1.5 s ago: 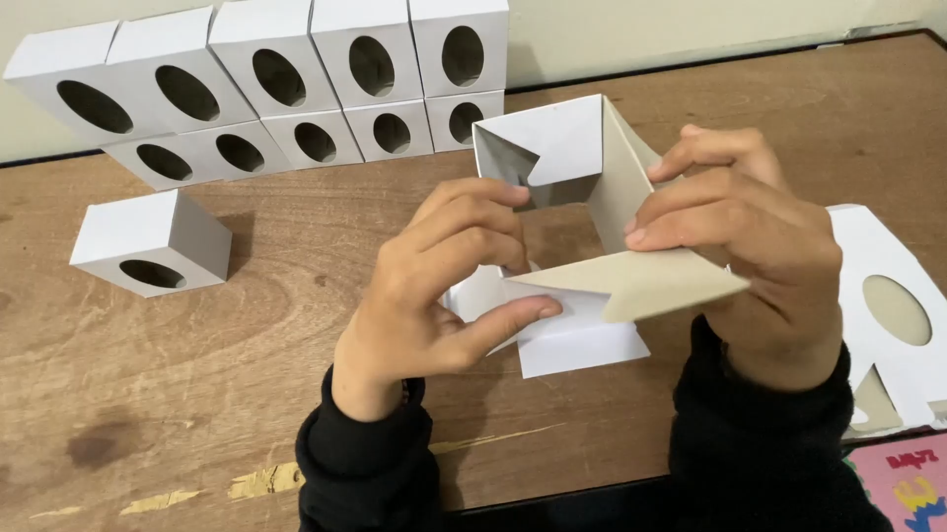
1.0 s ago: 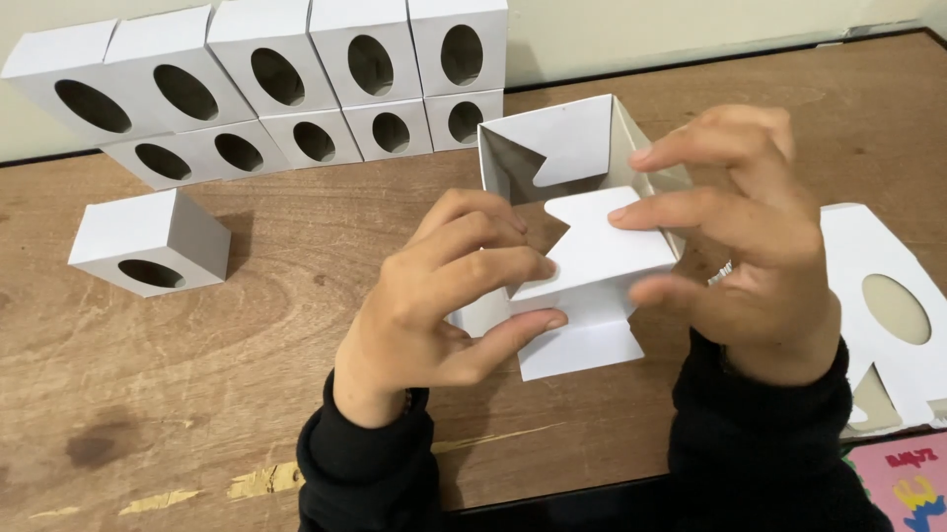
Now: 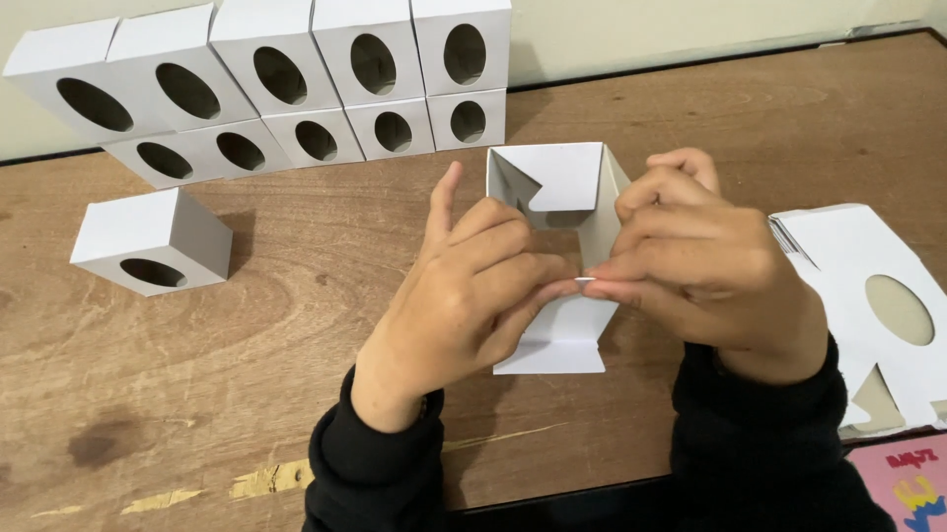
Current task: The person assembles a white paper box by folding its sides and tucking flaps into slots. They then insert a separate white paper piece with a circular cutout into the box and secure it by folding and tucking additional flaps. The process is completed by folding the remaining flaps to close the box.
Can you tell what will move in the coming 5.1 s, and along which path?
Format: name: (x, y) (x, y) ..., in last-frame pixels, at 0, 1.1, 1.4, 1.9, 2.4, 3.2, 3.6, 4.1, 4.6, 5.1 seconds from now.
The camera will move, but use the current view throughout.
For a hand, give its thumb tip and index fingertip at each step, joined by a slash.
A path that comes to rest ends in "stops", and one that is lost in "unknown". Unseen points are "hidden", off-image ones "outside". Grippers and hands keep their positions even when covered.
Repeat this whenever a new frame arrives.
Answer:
white paper box with oval window and open flaps: (550, 254) (552, 280) (518, 239) (533, 280) (561, 257) (544, 259) (553, 266) (555, 277) (546, 282) (552, 228)
left hand: (573, 289)/(557, 277) (579, 336)/(548, 341) (574, 304)/(547, 298) (573, 335)/(544, 350) (553, 305)/(526, 307) (574, 303)/(555, 306) (581, 308)/(561, 311) (580, 317)/(556, 317) (574, 330)/(552, 333) (559, 313)/(554, 300)
right hand: (587, 291)/(600, 284) (605, 331)/(611, 331) (582, 299)/(581, 291) (594, 335)/(599, 330) (608, 293)/(626, 303) (604, 286)/(603, 294) (598, 317)/(591, 302) (602, 297)/(607, 294) (582, 295)/(658, 300) (580, 306)/(581, 300)

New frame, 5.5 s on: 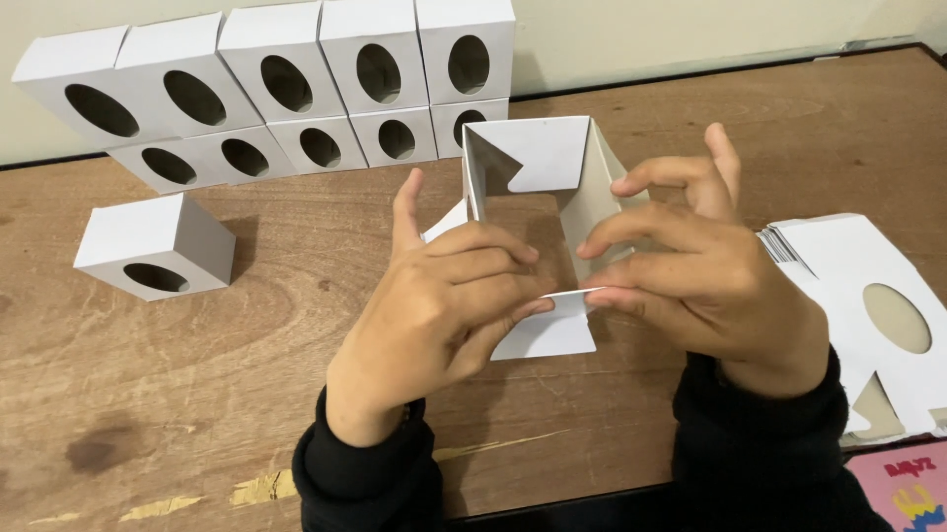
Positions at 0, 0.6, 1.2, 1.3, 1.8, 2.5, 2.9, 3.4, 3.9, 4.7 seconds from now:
white paper box with oval window and open flaps: (539, 232) (570, 239) (579, 258) (558, 269) (591, 262) (601, 266) (574, 237) (608, 259) (599, 264) (591, 271)
left hand: (546, 307)/(542, 301) (554, 295)/(566, 271) (604, 352)/(555, 295) (594, 326)/(573, 290) (611, 353)/(586, 285) (567, 339)/(571, 343) (541, 292)/(557, 296) (587, 319)/(588, 332) (544, 313)/(574, 320) (566, 366)/(566, 327)
right hand: (599, 302)/(599, 297) (598, 298)/(644, 300) (578, 297)/(623, 295) (583, 301)/(605, 296) (584, 308)/(614, 290) (638, 234)/(685, 256) (610, 230)/(641, 217) (671, 218)/(651, 215) (621, 211)/(629, 217) (581, 228)/(591, 206)

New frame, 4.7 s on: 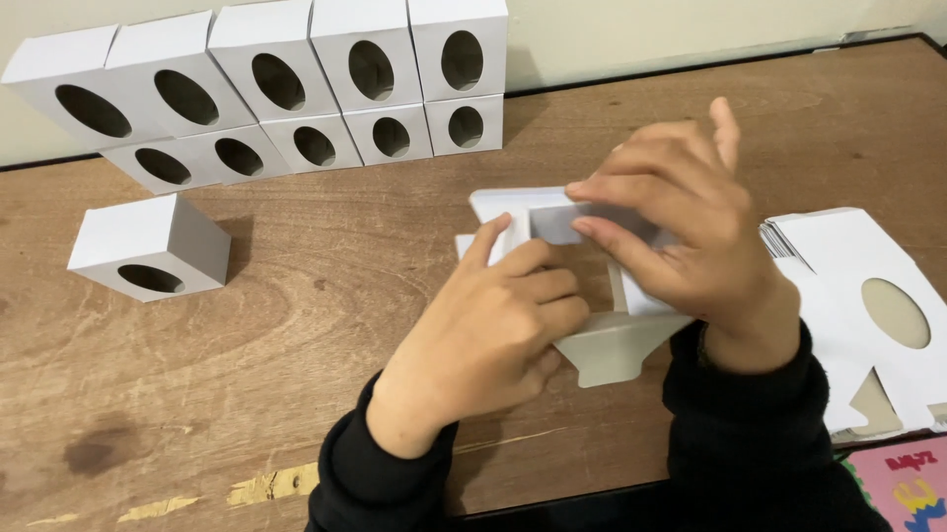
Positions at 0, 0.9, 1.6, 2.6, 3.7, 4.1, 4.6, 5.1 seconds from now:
white paper box with oval window and open flaps: (584, 269) (551, 258) (563, 237) (544, 255) (563, 296) (525, 222) (563, 287) (561, 266)
left hand: (560, 365)/(559, 326) (537, 315)/(512, 304) (555, 315)/(544, 248) (558, 309)/(544, 318) (556, 355)/(545, 363) (550, 267)/(534, 279) (573, 354)/(563, 355) (527, 319)/(499, 326)
right hand: (574, 225)/(583, 203) (654, 271)/(658, 196) (681, 210)/(736, 156) (591, 311)/(571, 262) (601, 356)/(593, 350) (563, 262)/(578, 264) (612, 349)/(605, 343) (632, 314)/(639, 310)

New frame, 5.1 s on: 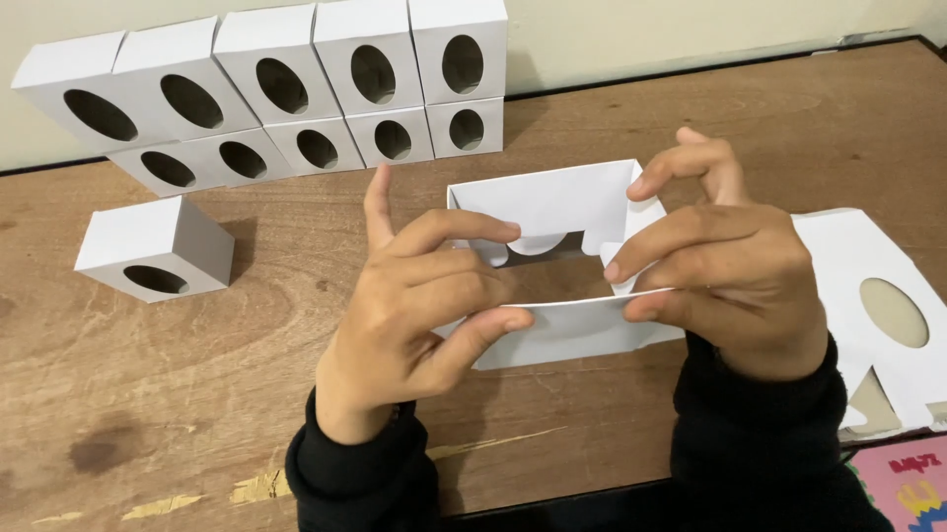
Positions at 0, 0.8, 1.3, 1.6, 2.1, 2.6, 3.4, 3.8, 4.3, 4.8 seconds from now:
white paper box with oval window and open flaps: (559, 266) (576, 376) (569, 374) (582, 419) (597, 405) (574, 417) (581, 341) (504, 225) (468, 200) (516, 183)
left hand: (526, 317)/(498, 325) (554, 488)/(547, 413) (565, 439)/(548, 422) (566, 493)/(546, 455) (563, 441)/(557, 414) (521, 401)/(523, 401) (486, 208)/(468, 293) (308, 159)/(384, 178) (404, 186)/(428, 140) (461, 185)/(463, 142)
right hand: (630, 313)/(637, 309) (668, 363)/(656, 371) (606, 426)/(639, 405) (639, 480)/(672, 437) (645, 398)/(688, 384) (631, 349)/(672, 351) (649, 189)/(652, 257) (832, 81)/(715, 146) (567, 311)/(615, 158) (626, 203)/(678, 160)

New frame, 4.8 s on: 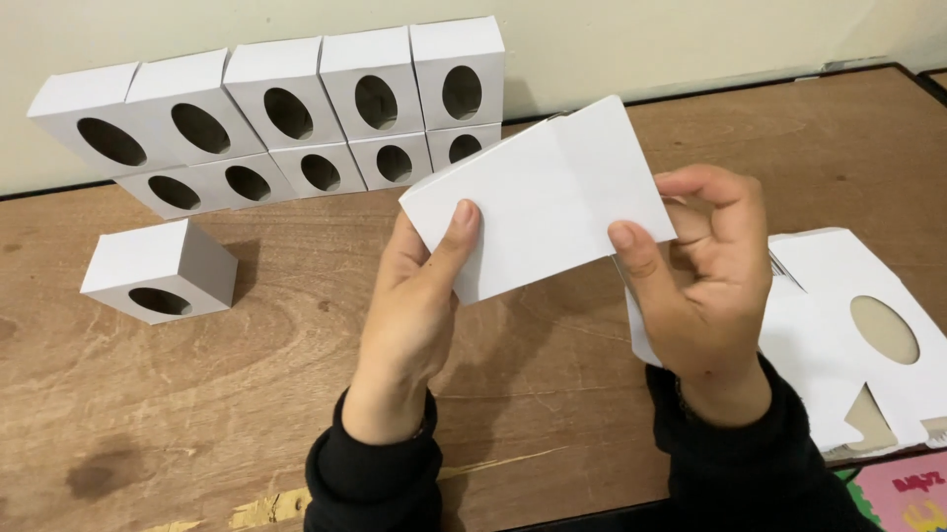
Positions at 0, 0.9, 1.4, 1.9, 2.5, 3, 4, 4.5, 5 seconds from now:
white paper box with oval window and open flaps: (515, 210) (511, 179) (564, 204) (580, 218) (555, 217) (557, 222) stops
left hand: (463, 212)/(463, 170) (516, 294)/(505, 279) (538, 311)/(514, 230) (597, 326)/(596, 283) (597, 295)/(602, 259) (603, 296)/(610, 267) (603, 298)/(610, 276) stops
right hand: (620, 228)/(667, 189) (602, 271)/(619, 202) (666, 310)/(662, 260) (716, 268)/(675, 296) (732, 213)/(693, 262) (719, 193)/(692, 266) (719, 190)/(683, 273) (719, 191)/(686, 274) (709, 198)/(680, 277)

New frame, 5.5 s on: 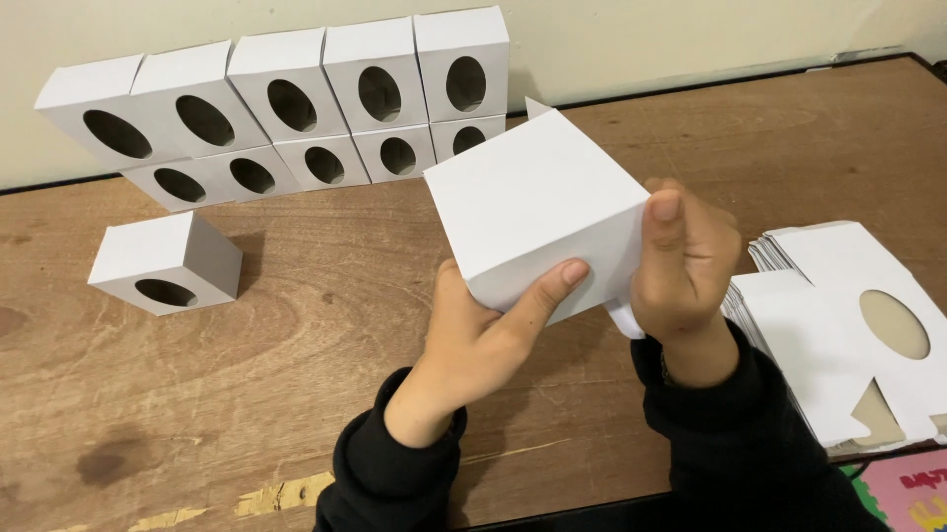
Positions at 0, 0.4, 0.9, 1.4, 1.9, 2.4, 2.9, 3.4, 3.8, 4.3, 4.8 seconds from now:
white paper box with oval window and open flaps: (539, 216) (531, 232) (532, 229) (515, 229) (537, 248) (522, 240) (518, 243) (425, 237) (479, 314) (481, 290) (493, 307)
left hand: (574, 272)/(564, 226) (578, 284)/(569, 228) (572, 285)/(563, 239) (544, 269)/(530, 214) (575, 295)/(575, 232) (555, 278)/(548, 224) (543, 266)/(533, 198) (251, 242)/(271, 226) (358, 358)/(409, 290) (425, 374)/(403, 253) (443, 410)/(441, 286)
right hand: (663, 196)/(665, 259) (649, 197)/(661, 269) (656, 215)/(665, 279) (644, 203)/(639, 268) (657, 225)/(672, 288) (644, 202)/(652, 275) (614, 212)/(641, 281) (673, 183)/(664, 175) (648, 260)/(606, 246) (698, 284)/(625, 246) (614, 241)/(614, 259)

